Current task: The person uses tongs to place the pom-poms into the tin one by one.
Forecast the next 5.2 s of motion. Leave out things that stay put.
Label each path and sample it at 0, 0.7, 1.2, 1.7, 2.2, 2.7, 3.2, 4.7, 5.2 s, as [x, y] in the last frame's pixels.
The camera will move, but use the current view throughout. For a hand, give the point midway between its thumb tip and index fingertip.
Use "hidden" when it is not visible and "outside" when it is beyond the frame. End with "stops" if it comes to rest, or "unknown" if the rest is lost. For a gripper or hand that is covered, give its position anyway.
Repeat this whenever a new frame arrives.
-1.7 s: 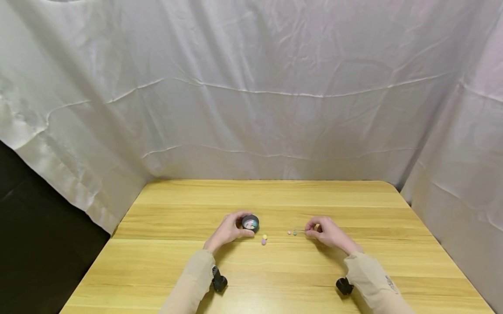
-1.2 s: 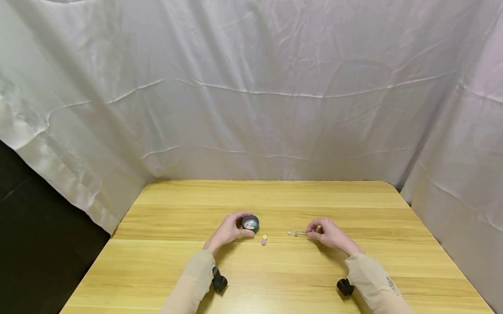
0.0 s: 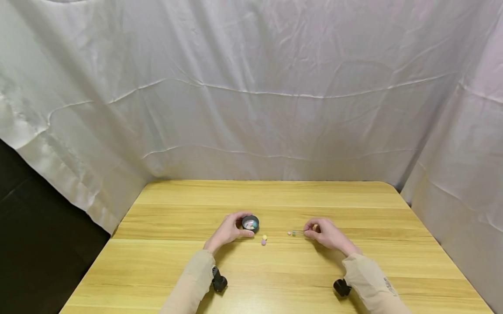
small metal tongs: [303, 230] [291, 225] [281, 220] [270, 219] [265, 218] [264, 216] [296, 226] [301, 231] [296, 228]
green pom-pom: [294, 232] [281, 225] [271, 220] [261, 219] [256, 219] [254, 224] stops
right hand: [306, 233] [294, 226] [284, 222] [273, 220] [268, 219] [267, 219] [297, 228] [303, 233] [299, 230]

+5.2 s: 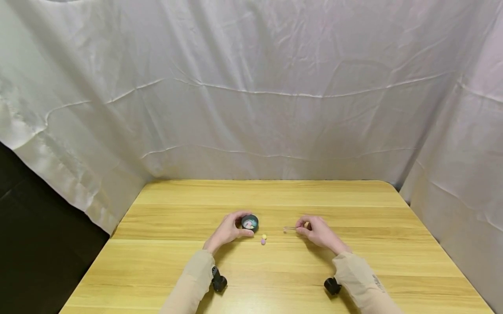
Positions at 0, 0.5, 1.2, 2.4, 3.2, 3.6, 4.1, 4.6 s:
small metal tongs: [296, 228] [285, 223] [271, 220] [271, 222] [276, 232] [275, 233] [275, 231] [275, 228]
pale pink pom-pom: [285, 229] [275, 224] [261, 219] hidden hidden hidden hidden hidden
right hand: [298, 230] [287, 225] [273, 221] [273, 225] [278, 234] [278, 234] [278, 233] [278, 229]

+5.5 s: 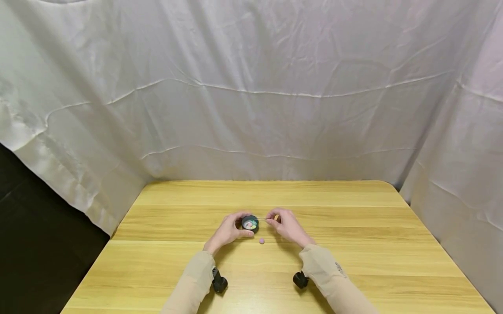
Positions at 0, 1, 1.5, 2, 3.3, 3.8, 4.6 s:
small metal tongs: [266, 219] [273, 236] [272, 236] [272, 236] [266, 221] [264, 219] [291, 220]
purple pom-pom: [262, 241] [262, 241] [262, 241] [261, 241] [254, 221] stops
right hand: [268, 221] [275, 237] [274, 238] [274, 238] [268, 222] [265, 220] [291, 222]

